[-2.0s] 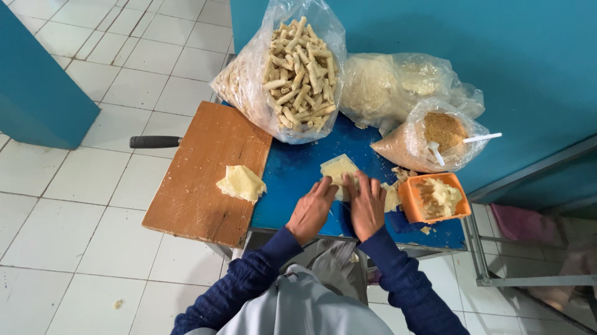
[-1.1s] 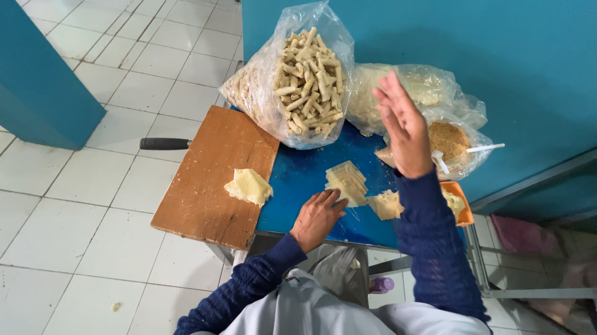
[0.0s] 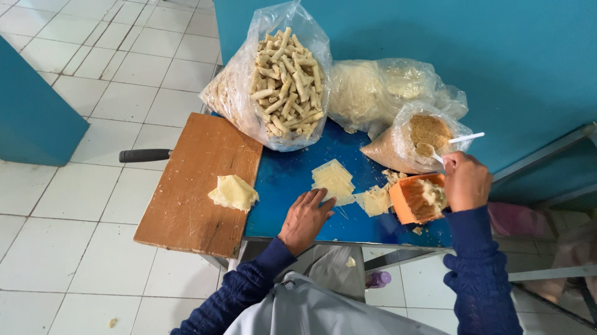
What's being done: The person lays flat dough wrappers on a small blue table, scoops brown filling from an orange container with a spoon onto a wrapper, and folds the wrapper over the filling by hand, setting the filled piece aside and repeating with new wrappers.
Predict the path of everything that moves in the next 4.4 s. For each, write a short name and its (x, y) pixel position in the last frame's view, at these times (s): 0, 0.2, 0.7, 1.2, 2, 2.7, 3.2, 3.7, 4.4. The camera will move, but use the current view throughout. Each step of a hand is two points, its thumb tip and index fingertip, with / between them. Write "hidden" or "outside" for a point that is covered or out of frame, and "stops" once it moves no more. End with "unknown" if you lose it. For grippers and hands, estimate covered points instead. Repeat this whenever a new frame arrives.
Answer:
white plastic spoon: (434, 154) (429, 156) (431, 147) (344, 191) (385, 169) (430, 143) stops
left hand: (332, 215)/(334, 199) (331, 214)/(333, 198) (328, 209)/(327, 198) (318, 193)/(312, 183) (323, 189)/(321, 187) (332, 208)/(332, 189) (332, 208)/(333, 189) (330, 194)/(332, 190) (326, 192)/(333, 188)
right hand: (446, 160)/(446, 158) (445, 161)/(441, 158) (451, 155)/(446, 151) (359, 192)/(356, 189) (402, 183)/(400, 175) (353, 202)/(355, 193) (347, 205)/(341, 190) (345, 191)/(345, 191) (337, 196)/(339, 190)

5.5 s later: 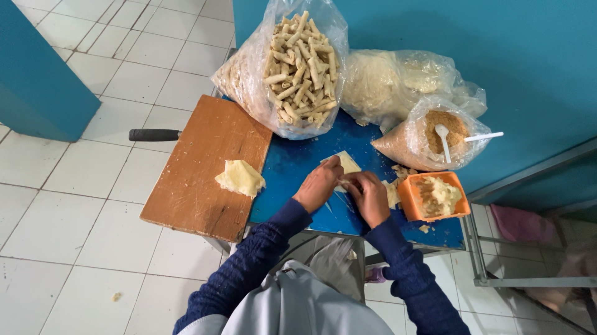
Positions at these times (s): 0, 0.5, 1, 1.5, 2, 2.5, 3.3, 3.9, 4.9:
white plastic spoon: (444, 140) (444, 140) (444, 140) (444, 140) (442, 137) (446, 137) (449, 153) (449, 150) (352, 180)
filled dough wrapper: (341, 182) (342, 179) (345, 169) (360, 140) hidden hidden hidden hidden hidden
left hand: (342, 180)/(341, 177) (329, 183)/(336, 174) (329, 196)/(337, 186) (328, 196)/(337, 186) (326, 196)/(338, 184) (327, 195)/(336, 183) (324, 194)/(334, 182) (329, 195)/(334, 183) (328, 174)/(324, 171)
right hand: (346, 183)/(347, 177) (352, 187)/(348, 175) (356, 167)/(345, 146) (358, 131)/(359, 113) (445, 129)/(449, 128) (452, 154)/(456, 151) (462, 165)/(464, 162) (468, 169)/(463, 163) (379, 190)/(375, 185)

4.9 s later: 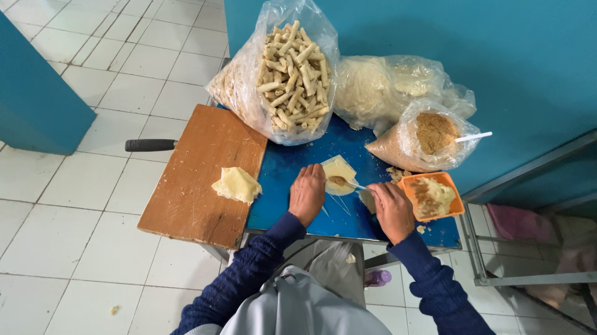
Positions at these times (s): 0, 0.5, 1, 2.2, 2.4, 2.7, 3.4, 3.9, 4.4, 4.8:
white plastic spoon: (348, 183) (376, 177) (439, 144) stops
filled dough wrapper: (339, 175) (339, 175) (339, 175) (339, 175) (340, 173) (340, 173) (339, 173) (334, 170) (344, 163) (342, 59)
left hand: (324, 179)/(320, 176) (329, 184)/(326, 174) (331, 190)/(334, 175) (329, 176)/(335, 175) (332, 175)/(338, 174) (337, 178)/(336, 177) (334, 171)/(335, 171) (330, 173)/(327, 157) (330, 172)/(321, 155) (328, 164)/(332, 158)
right hand: (375, 193)/(371, 188) (399, 193)/(397, 186) (424, 171)/(417, 155) (346, 179)/(347, 176) (344, 181)/(340, 176) (338, 184)/(341, 179) (344, 181)/(342, 176) (349, 176)/(341, 157) (347, 161)/(335, 141) (399, 98)/(398, 74)

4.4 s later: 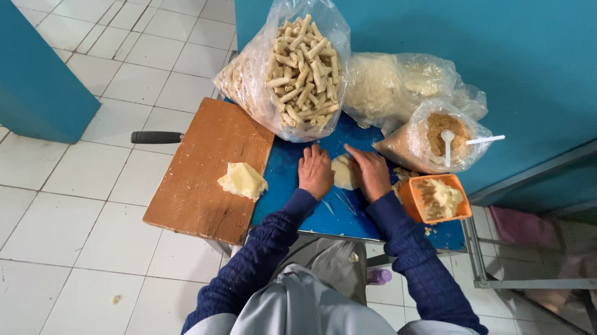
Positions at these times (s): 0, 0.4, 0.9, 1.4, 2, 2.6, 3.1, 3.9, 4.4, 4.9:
white plastic spoon: (448, 145) (447, 144) (446, 143) (447, 153) (447, 158) (447, 154) (340, 207) (420, 185) (445, 160) (445, 160)
stack of dough wrappers: (343, 173) (343, 173) (351, 180) (332, 198) stops
filled dough wrapper: (351, 162) (353, 55) hidden hidden hidden hidden hidden hidden hidden hidden
left hand: (335, 170)/(327, 153) (334, 162)/(338, 155) (347, 175)/(350, 158) (316, 200)/(320, 177) (309, 203)/(320, 169) (310, 211)/(307, 180) (308, 211)/(307, 203) (316, 206)/(317, 202) (322, 221)/(322, 204) (323, 221)/(323, 203)
right hand: (353, 159)/(342, 139) (409, 97)/(410, 73) (440, 166)/(444, 157) (464, 169)/(459, 159) (458, 169)/(457, 161) (469, 176)/(463, 165) (364, 217)/(358, 209) (438, 207)/(438, 196) (377, 199)/(369, 191) (346, 210)/(349, 208)

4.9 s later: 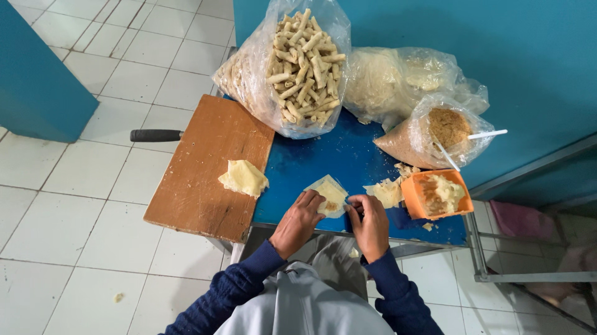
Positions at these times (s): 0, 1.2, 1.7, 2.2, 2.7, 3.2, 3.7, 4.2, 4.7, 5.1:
filled dough wrapper: (330, 198) (328, 199) (329, 199) (329, 195) (331, 196) (327, 186) (346, 157) hidden hidden hidden
left hand: (324, 217)/(324, 199) (322, 205)/(322, 201) (322, 206)/(322, 202) (322, 198)/(323, 197) (319, 200)/(322, 195) (316, 216)/(325, 200) (322, 213)/(328, 201) (334, 219)/(333, 202) stops
right hand: (347, 207)/(350, 204) (337, 201)/(338, 197) (332, 206)/(330, 199) (331, 201)/(332, 196) (340, 209)/(332, 195) (340, 187)/(329, 166) (342, 154)/(339, 139) (468, 104)/(462, 95) (447, 157)/(453, 152) (453, 158)/(454, 153)

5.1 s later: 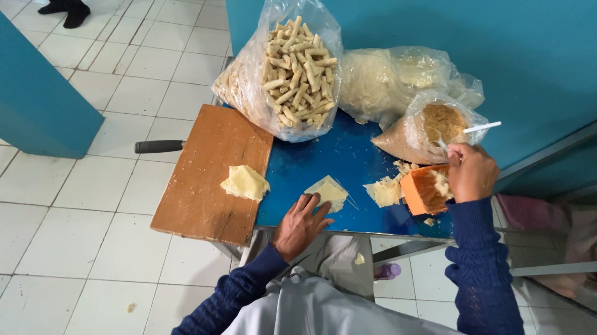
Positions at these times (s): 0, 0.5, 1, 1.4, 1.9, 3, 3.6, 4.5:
white plastic spoon: (444, 146) (451, 139) (344, 197) (338, 200) (389, 175) (449, 135) stops
left hand: (333, 222)/(329, 203) (326, 215)/(326, 201) (312, 206)/(304, 197) (314, 202)/(308, 202) (322, 202)/(318, 196) (325, 208)/(324, 196) (329, 207)/(327, 200) (325, 200)/(324, 195)
right hand: (453, 152)/(453, 148) (467, 156)/(465, 148) (364, 206)/(359, 198) (364, 209)/(355, 199) (412, 194)/(411, 186) (350, 203)/(344, 193) (338, 201)/(336, 192) (330, 198)/(331, 192)

